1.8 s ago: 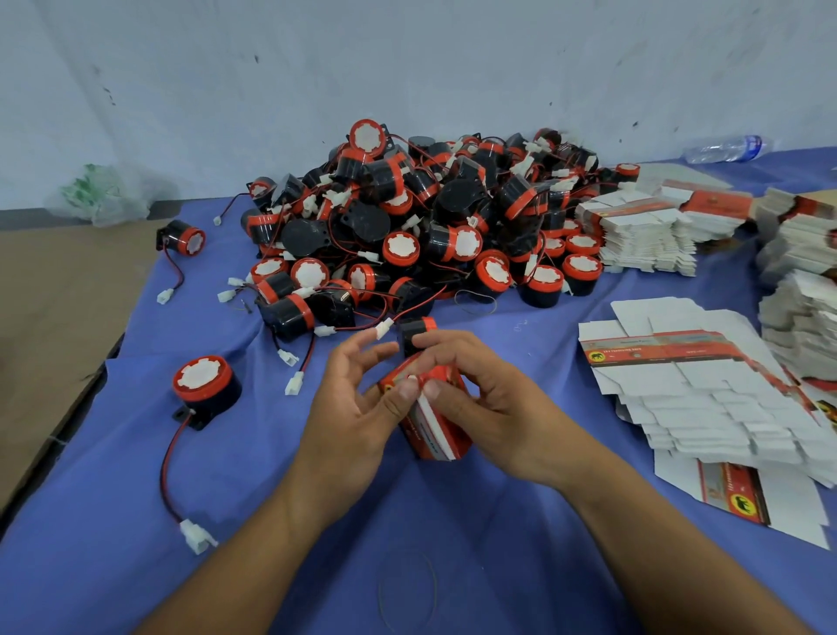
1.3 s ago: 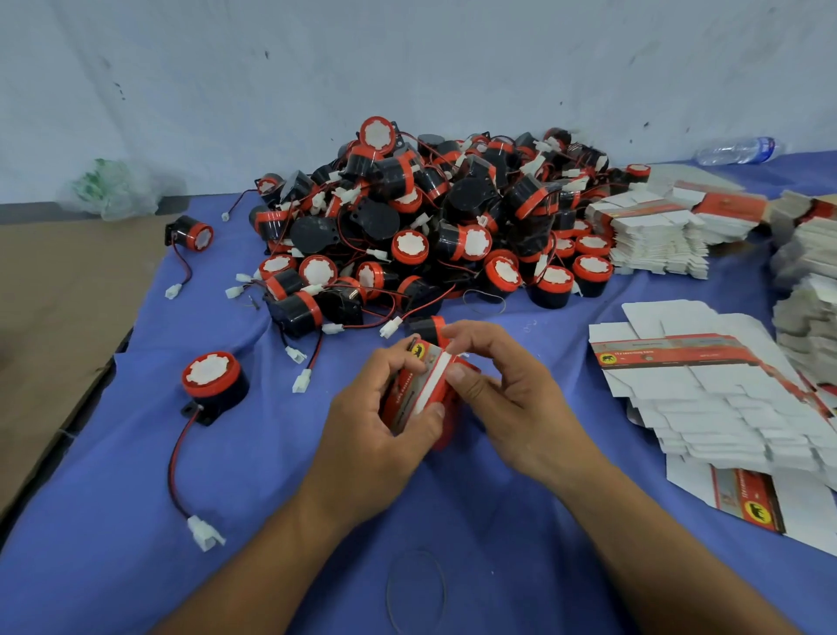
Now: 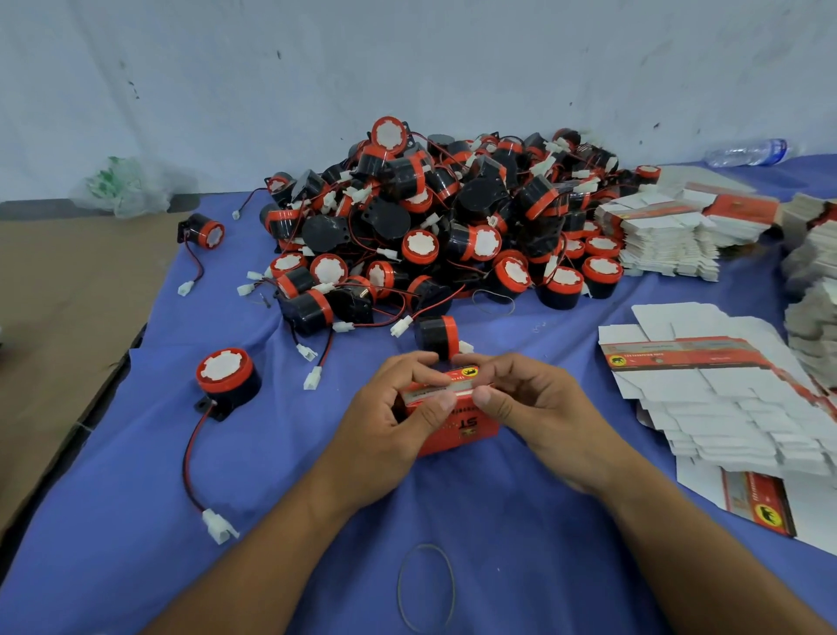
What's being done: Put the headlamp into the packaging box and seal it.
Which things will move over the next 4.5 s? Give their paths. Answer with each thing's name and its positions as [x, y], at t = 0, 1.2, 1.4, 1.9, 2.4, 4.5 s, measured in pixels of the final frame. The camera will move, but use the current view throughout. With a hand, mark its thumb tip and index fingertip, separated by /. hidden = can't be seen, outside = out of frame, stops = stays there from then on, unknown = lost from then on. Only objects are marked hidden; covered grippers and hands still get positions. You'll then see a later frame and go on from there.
red printed packaging box: [449, 411] [448, 411] [436, 386] [460, 370] [472, 371] hidden
left hand: [448, 394]/[452, 383] [432, 382]/[443, 370] [414, 356]/[435, 360] [409, 359]/[443, 339] [418, 365]/[448, 349] unknown
right hand: [477, 392]/[469, 391] [471, 382]/[456, 371] [456, 379]/[450, 339] [445, 382]/[472, 324] [450, 415]/[479, 335] unknown

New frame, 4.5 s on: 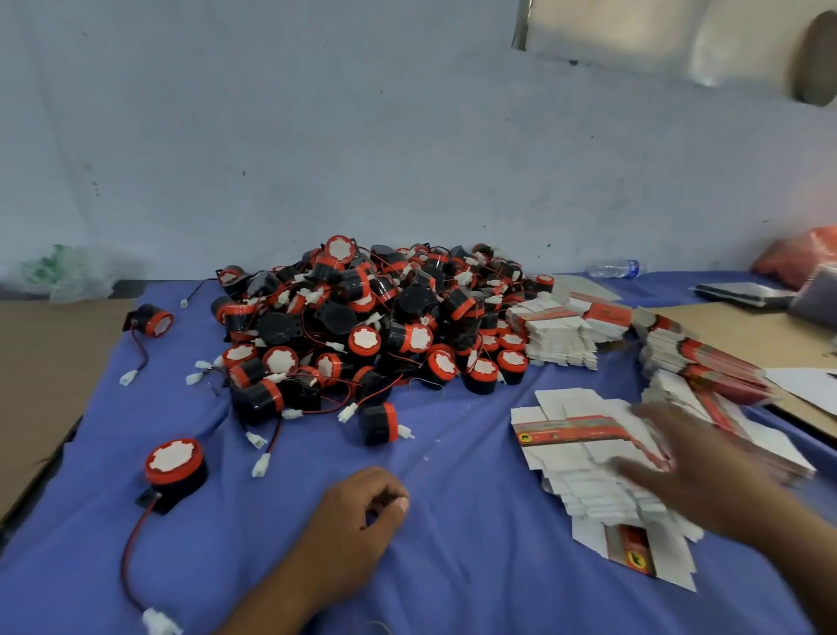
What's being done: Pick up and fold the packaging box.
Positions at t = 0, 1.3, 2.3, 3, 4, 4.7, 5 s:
red and white folding packaging box: [572, 431] [372, 420] [378, 473] [398, 486] [394, 467] [389, 440] [380, 463]

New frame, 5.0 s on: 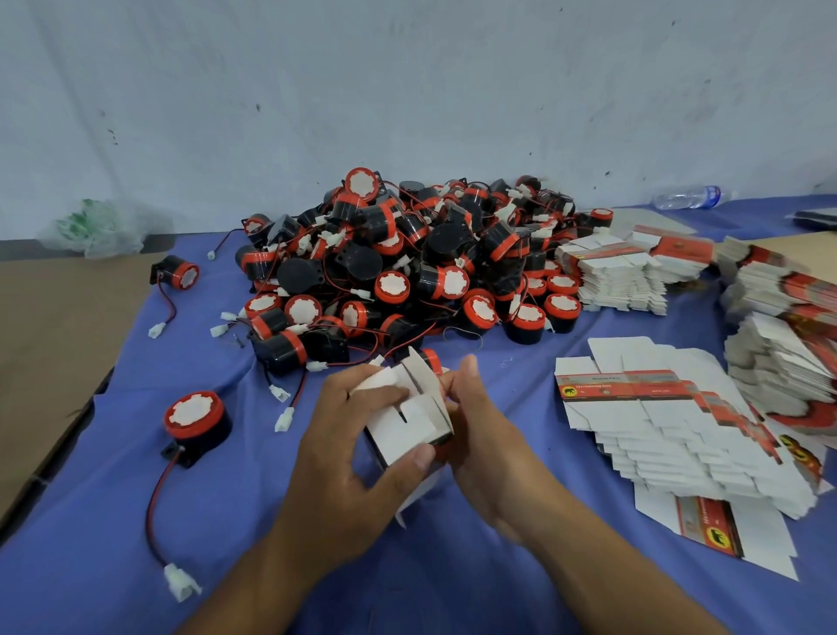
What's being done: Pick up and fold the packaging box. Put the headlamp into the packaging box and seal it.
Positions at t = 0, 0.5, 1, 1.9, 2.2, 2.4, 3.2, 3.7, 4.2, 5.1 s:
red and white folding packaging box: [408, 422] [407, 437] [413, 447] [409, 447] [409, 441] [410, 441] [430, 408] [420, 413] [406, 425] [322, 342]
left hand: [424, 437]/[408, 390] [442, 454]/[412, 372] [441, 468]/[409, 376] [450, 464]/[405, 372] [440, 459]/[394, 370] [442, 461]/[394, 369] [428, 456]/[415, 360] [409, 447]/[383, 428] [403, 458]/[380, 402] [341, 392]/[280, 348]
right hand: [447, 361]/[402, 409] [403, 415]/[393, 368] [411, 425]/[397, 376] [402, 412]/[404, 346] [396, 418]/[396, 346] [414, 412]/[401, 353] [441, 451]/[407, 360] [429, 455]/[451, 427] [395, 472]/[437, 437] [411, 423]/[388, 361]

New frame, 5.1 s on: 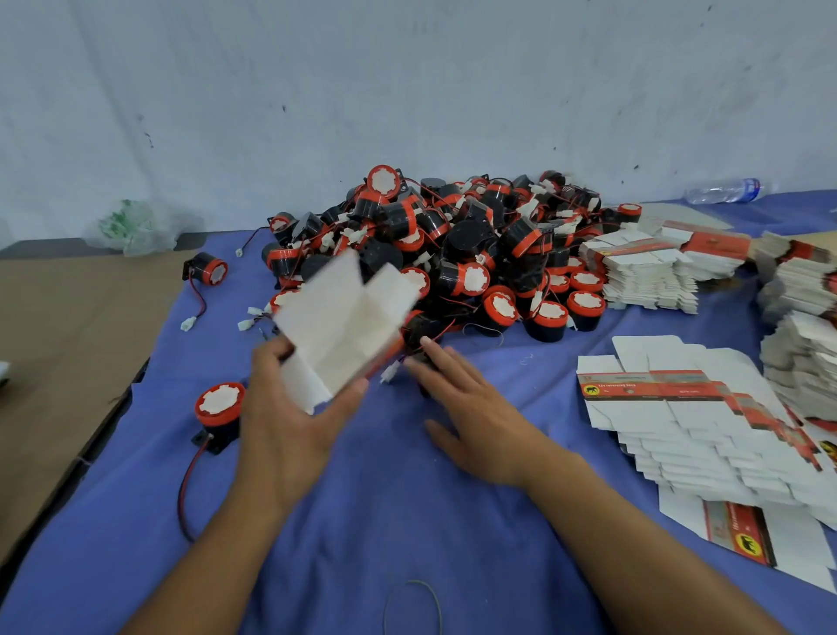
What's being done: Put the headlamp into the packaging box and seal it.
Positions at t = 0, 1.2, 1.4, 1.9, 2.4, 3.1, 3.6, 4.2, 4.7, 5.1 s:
red and white folding packaging box: [343, 335] [435, 433] [432, 443] [428, 439] [430, 440] [438, 438] [438, 439] [438, 443] [444, 446] [429, 435]
black and red headlamp with wire: hidden [528, 328] [448, 418] [441, 434] [437, 448] [449, 435] [449, 435] [458, 434] [449, 445] hidden
left hand: [361, 384]/[303, 340] [427, 472]/[413, 413] [434, 478]/[432, 419] [429, 473]/[431, 419] [423, 474]/[398, 429] [385, 438]/[409, 425] [387, 457]/[420, 451] [411, 418]/[418, 414] [416, 440]/[436, 446] [418, 442]/[420, 452]
right hand: [430, 417]/[407, 356] [564, 320]/[552, 305] [442, 438]/[428, 392] [439, 447]/[426, 452] [439, 435]/[438, 443] [439, 436]/[443, 450] [439, 440]/[443, 451] [425, 441]/[428, 429] [435, 401]/[437, 392] [429, 431]/[410, 428]

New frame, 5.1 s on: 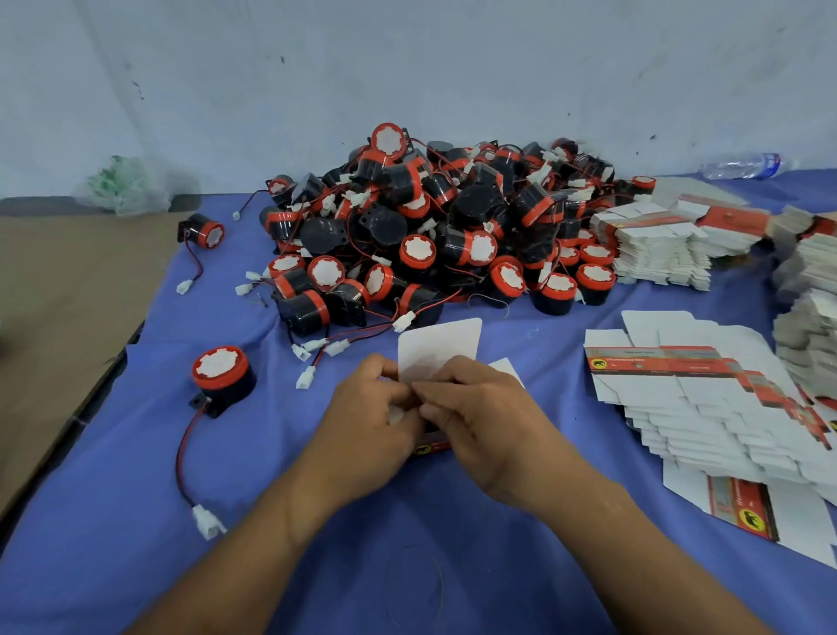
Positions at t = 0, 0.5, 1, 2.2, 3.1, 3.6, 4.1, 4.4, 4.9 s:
red and white folding packaging box: [432, 403] [426, 401] [441, 395] [452, 404] [450, 406] [454, 412] [452, 411] [448, 414] [451, 421]
left hand: [420, 410]/[422, 420] [430, 435]/[407, 377] [430, 415]/[400, 355] [427, 406]/[442, 358] [439, 412]/[447, 354] [426, 428]/[452, 365] [446, 434]/[450, 361] [439, 409]/[453, 379] [425, 419]/[459, 384]
right hand: [432, 399]/[412, 396] [423, 403]/[419, 415] [431, 396]/[420, 395] [462, 390]/[456, 359] [443, 397]/[450, 374] [442, 401]/[425, 391] [429, 410]/[460, 367] [443, 416]/[442, 385] [461, 413]/[443, 374]

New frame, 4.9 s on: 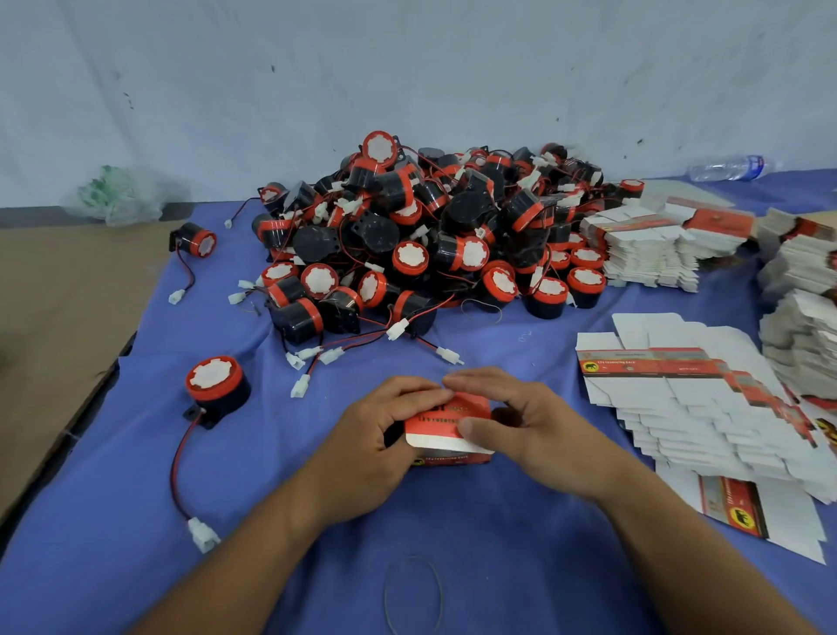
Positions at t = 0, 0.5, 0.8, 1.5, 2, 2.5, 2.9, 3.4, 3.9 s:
red and white folding packaging box: [446, 428] [448, 431] [445, 436] [438, 427] [444, 424] [446, 423] [445, 420] [441, 398] [441, 415]
left hand: [420, 426]/[454, 391] [424, 452]/[438, 381] [422, 422]/[437, 382] [431, 451]/[438, 400] [439, 449]/[452, 414] [447, 439]/[462, 409] [445, 441]/[461, 400] [424, 382]/[442, 360] [467, 454]/[450, 379]
right hand: [456, 420]/[437, 381] [453, 433]/[439, 392] [454, 417]/[438, 392] [448, 450]/[430, 385] [453, 428]/[461, 434] [457, 430]/[467, 433] [457, 432]/[466, 437] [438, 400]/[442, 352] [437, 449]/[457, 380]

